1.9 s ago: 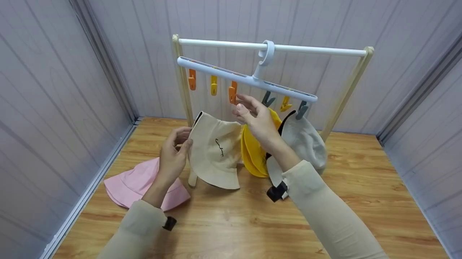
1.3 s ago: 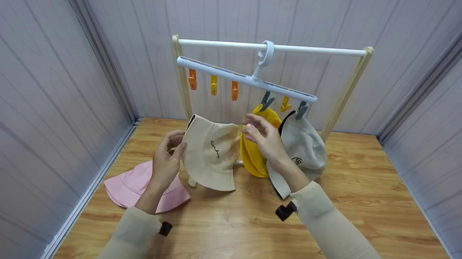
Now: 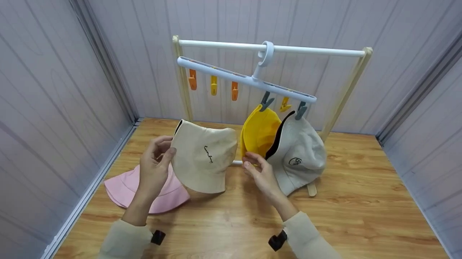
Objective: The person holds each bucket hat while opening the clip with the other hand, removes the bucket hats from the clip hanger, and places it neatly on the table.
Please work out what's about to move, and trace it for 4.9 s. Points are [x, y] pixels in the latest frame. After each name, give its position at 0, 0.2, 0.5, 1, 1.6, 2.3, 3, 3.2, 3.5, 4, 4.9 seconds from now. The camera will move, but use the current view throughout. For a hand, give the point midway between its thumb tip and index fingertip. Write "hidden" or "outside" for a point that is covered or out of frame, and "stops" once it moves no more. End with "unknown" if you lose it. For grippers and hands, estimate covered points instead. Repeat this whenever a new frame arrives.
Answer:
beige bucket hat with script lettering: [204, 156] [203, 158] [200, 159] [199, 159] [198, 163] [203, 173] [207, 183] stops
left hand: [172, 143] [169, 145] [165, 146] [164, 147] [159, 149] [160, 165] [167, 183] [169, 185] [171, 187] [172, 190] [173, 192]
right hand: [243, 156] [241, 160] [235, 165] [228, 166] [229, 168] [233, 167] [236, 172] stops

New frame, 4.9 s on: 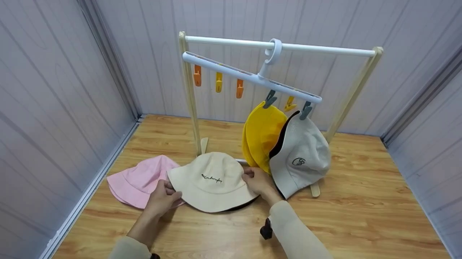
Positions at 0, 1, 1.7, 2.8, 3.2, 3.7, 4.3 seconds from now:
beige bucket hat with script lettering: [212, 183] [213, 182] [215, 183] [233, 184] stops
left hand: [175, 189] [176, 189] [170, 187] [199, 152] [216, 142] [232, 128] [244, 119]
right hand: [241, 173] [241, 174] [245, 178] [283, 155] [294, 151] [300, 147] [303, 147]

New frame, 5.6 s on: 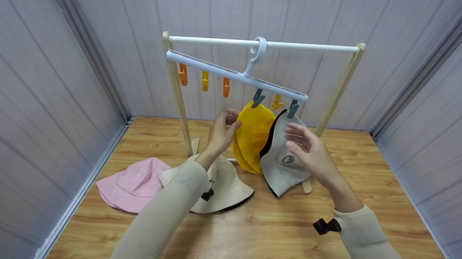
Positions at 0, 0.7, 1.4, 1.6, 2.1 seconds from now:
right hand: [284, 133] [266, 100] [259, 92] stops

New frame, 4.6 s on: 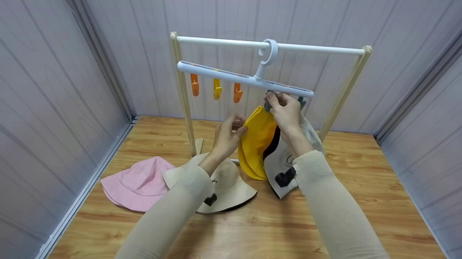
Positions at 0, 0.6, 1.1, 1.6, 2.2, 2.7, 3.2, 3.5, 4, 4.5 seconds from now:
yellow bucket hat: [256, 141] [253, 143] [251, 143] [250, 143] [250, 143] [249, 144] stops
left hand: [243, 124] [238, 125] [236, 127] [233, 126] [232, 127] [232, 128] [232, 128] [231, 129] [231, 129] [225, 129]
right hand: [265, 92] [265, 93] [266, 93] [267, 93] [269, 93] [269, 94] [270, 94] [271, 94] [272, 95] [273, 102]

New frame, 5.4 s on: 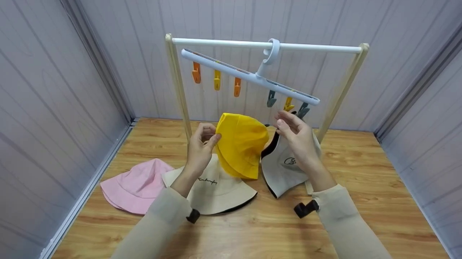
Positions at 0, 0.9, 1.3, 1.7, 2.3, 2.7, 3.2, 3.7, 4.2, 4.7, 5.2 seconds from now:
yellow bucket hat: [241, 145] [237, 146] [234, 148] [234, 152] [237, 155] [239, 157] [246, 164] [256, 175] [268, 188] [276, 194] [281, 192]
left hand: [216, 132] [207, 135] [202, 137] [201, 140] [202, 144] [203, 145] [209, 152] [219, 166] [228, 180] [233, 188] [240, 188]
right hand: [277, 115] [277, 135] [272, 145] [266, 155] [261, 161] [265, 163] [277, 166] [287, 175] [296, 183] [303, 187] [306, 183]

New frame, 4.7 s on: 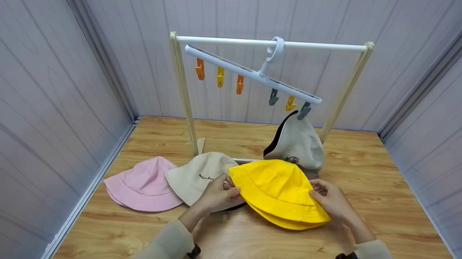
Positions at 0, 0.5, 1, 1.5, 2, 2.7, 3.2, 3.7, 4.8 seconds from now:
yellow bucket hat: [279, 193] [284, 191] [285, 183] [286, 182] [287, 184] [285, 184] [286, 184] [288, 184] [290, 185]
left hand: [236, 187] [243, 187] [245, 184] [246, 188] [248, 193] [247, 193] [247, 193] [245, 192] [256, 145]
right hand: [306, 186] [308, 183] [308, 171] [310, 168] [310, 169] [312, 174] [314, 175] [320, 175] [334, 140]

